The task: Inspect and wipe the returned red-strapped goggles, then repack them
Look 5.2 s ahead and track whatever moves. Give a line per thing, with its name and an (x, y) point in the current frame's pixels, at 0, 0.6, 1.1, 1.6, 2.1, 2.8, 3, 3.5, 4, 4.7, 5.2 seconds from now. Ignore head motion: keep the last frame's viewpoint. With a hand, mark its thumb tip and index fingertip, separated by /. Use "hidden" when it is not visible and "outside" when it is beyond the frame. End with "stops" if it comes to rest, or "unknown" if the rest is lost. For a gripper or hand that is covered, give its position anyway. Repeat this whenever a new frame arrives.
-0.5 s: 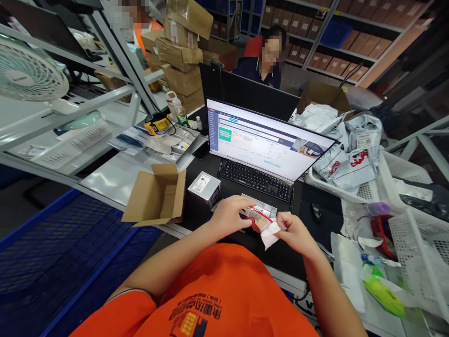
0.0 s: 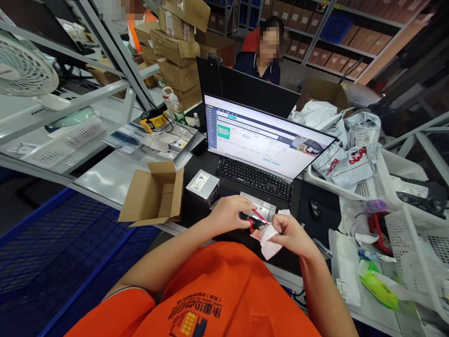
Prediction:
red-framed goggles: (256, 222) (267, 225) (266, 211) (264, 207) (255, 216) (205, 192) (201, 194) (226, 197) (236, 200) (230, 199) (231, 200)
white wiping tissue: (270, 242) (261, 226) (260, 228) (254, 223) (276, 215) (284, 215) stops
translucent protective lens strip: hidden hidden hidden hidden hidden hidden (279, 227) (279, 228) (290, 232) (282, 228) (282, 229)
left hand: (250, 220)/(260, 213) (252, 218)/(269, 208) (255, 229)/(261, 216) (252, 221)/(257, 212) (244, 216)/(245, 217) (207, 196)/(202, 196) (201, 198)/(198, 199) (228, 198)/(223, 199) (237, 197)/(233, 199) (229, 193)/(229, 198) (231, 194)/(232, 199)
right hand: (262, 234)/(277, 231) (266, 220)/(280, 225) (262, 226)/(276, 236) (256, 220)/(272, 232) (284, 207)/(284, 213) (282, 211)/(279, 209) (284, 220)/(282, 219) (284, 218)/(285, 222) (292, 238)/(293, 231) (290, 228)/(293, 228) (290, 227)/(291, 225)

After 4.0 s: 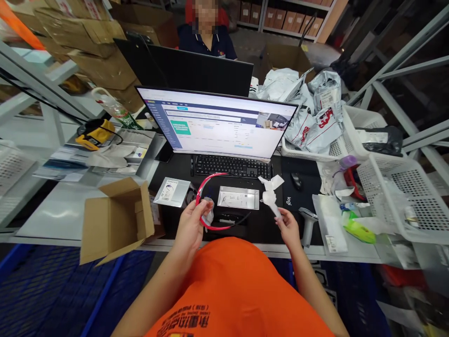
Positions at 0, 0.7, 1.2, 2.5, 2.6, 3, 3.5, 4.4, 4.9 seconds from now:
red-framed goggles: (207, 202) (198, 205) (200, 205) (205, 207) (203, 207) (202, 206) (193, 197) (223, 206) (235, 219)
translucent protective lens strip: (276, 213) (263, 214) (262, 216) (244, 221) (240, 224) (251, 213) (228, 213) (225, 216) (236, 219)
left hand: (206, 200)/(205, 201) (195, 198)/(197, 204) (199, 198)/(201, 204) (201, 195)/(205, 204) (199, 195)/(204, 204) (199, 196)/(203, 204) (190, 194)/(198, 201) (214, 206)/(220, 210) (223, 208)/(237, 219)
right hand: (278, 218)/(278, 210) (269, 213)/(273, 211) (269, 213)/(270, 210) (249, 223)/(241, 224) (246, 225)/(239, 224) (237, 227)/(223, 223) (217, 249)/(199, 238) (250, 214)/(244, 187) (240, 234)/(236, 228)

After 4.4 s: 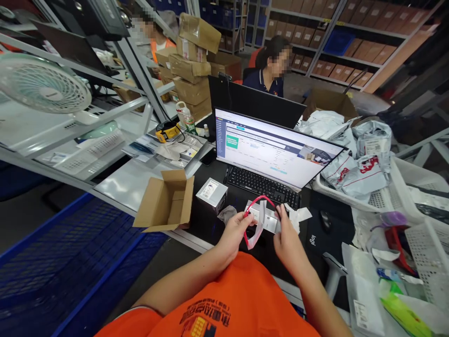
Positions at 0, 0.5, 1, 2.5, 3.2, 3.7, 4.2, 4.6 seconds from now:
red-framed goggles: (258, 216) (265, 233) (294, 229) (306, 236) (286, 247) (278, 232) (273, 221) (275, 223)
translucent protective lens strip: (259, 227) (265, 233) (294, 239) (301, 242) (289, 252) (280, 241) (273, 233) (277, 234)
crumpled grey plastic sleeve: (227, 214) (227, 214) (230, 219) (235, 205) (240, 208) stops
left hand: (254, 213)/(255, 219) (259, 218)/(266, 234) (222, 222)/(226, 218) (235, 213)/(233, 212) (274, 244)/(287, 230) unknown
right hand: (280, 234)/(281, 205) (265, 250)/(263, 243) (299, 244)/(295, 246) (314, 249)/(306, 247) (313, 250)/(311, 241) outside outside outside

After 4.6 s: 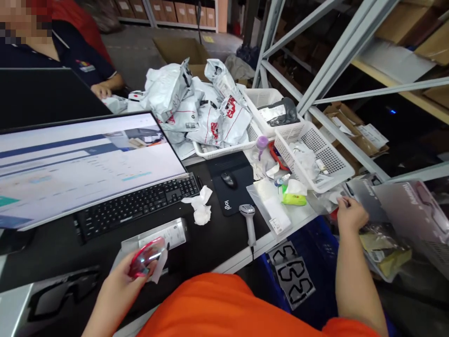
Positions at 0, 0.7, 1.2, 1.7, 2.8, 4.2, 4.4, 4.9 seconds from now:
red-framed goggles: (147, 258) outside outside outside (113, 269) (129, 271) (128, 278) (132, 289)
translucent protective lens strip: (159, 266) outside outside outside (120, 280) (130, 284) (129, 291) (137, 289)
frosted white plastic bag: (334, 198) (155, 303) (123, 321) outside (119, 292) (110, 290) (114, 291) (111, 307)
left hand: (154, 262)/(149, 251) outside/(120, 296) outside outside (95, 295)/(98, 285) (108, 298)/(114, 301) (119, 297)/(117, 301) (99, 299)/(118, 302)
right hand: (336, 199)/(339, 199) (146, 275)/(160, 271) (88, 305)/(109, 270) outside (122, 267)/(138, 259) (142, 278)/(147, 270) (142, 284)/(141, 277) (148, 292)/(142, 287)

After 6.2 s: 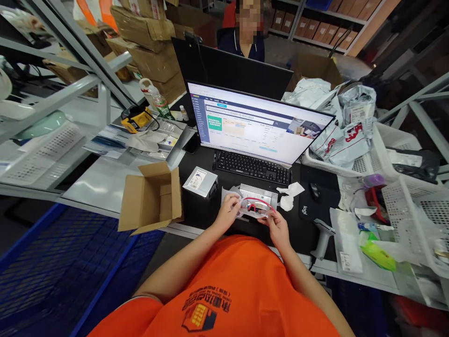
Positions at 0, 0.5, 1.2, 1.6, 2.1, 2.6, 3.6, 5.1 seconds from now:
red-framed goggles: (255, 208) (248, 210) (244, 212) (252, 206) (239, 210) (235, 221) (239, 220) (268, 216)
crumpled grey plastic sleeve: (228, 195) (228, 195) (228, 195) (228, 195) (228, 195) (228, 195) (228, 195) (225, 210)
frosted white plastic bag: (246, 207) (235, 204) (229, 209) (237, 201) (237, 211) (230, 220) (235, 218) (265, 212)
left hand: (239, 203)/(239, 209) (235, 203)/(235, 207) (243, 207)/(241, 204) (231, 197)/(236, 199) (232, 209)/(232, 216) (224, 217)/(223, 225) (249, 232)/(243, 242) (219, 213)/(227, 210)
right hand: (267, 214)/(261, 214) (257, 217)/(251, 213) (254, 216)/(245, 211) (256, 207)/(250, 207) (242, 216)/(239, 217) (243, 223)/(235, 224) (243, 225)/(237, 226) (266, 219)/(262, 212)

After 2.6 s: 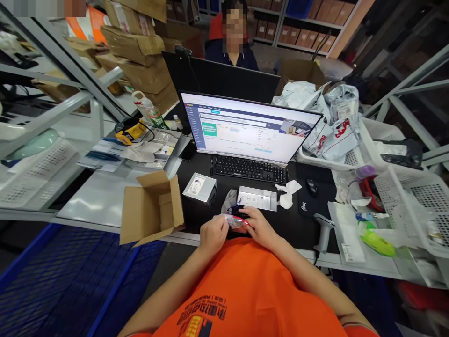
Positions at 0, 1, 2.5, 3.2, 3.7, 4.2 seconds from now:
red-framed goggles: (237, 223) (241, 221) (269, 214) (258, 211) (249, 209) (237, 216)
crumpled grey plastic sleeve: (229, 199) (229, 199) (228, 212) (222, 207) (217, 203) (222, 202)
frosted white plastic bag: (232, 222) (237, 219) (265, 211) (250, 210) (248, 208) (237, 216)
left hand: (226, 219)/(226, 227) (252, 232)/(247, 242) (221, 217)/(229, 212) (228, 221)/(229, 203) (228, 222)/(230, 198) (222, 221)/(230, 200)
right hand: (246, 223)/(238, 225) (246, 226)/(240, 227) (268, 217)/(263, 211) unknown

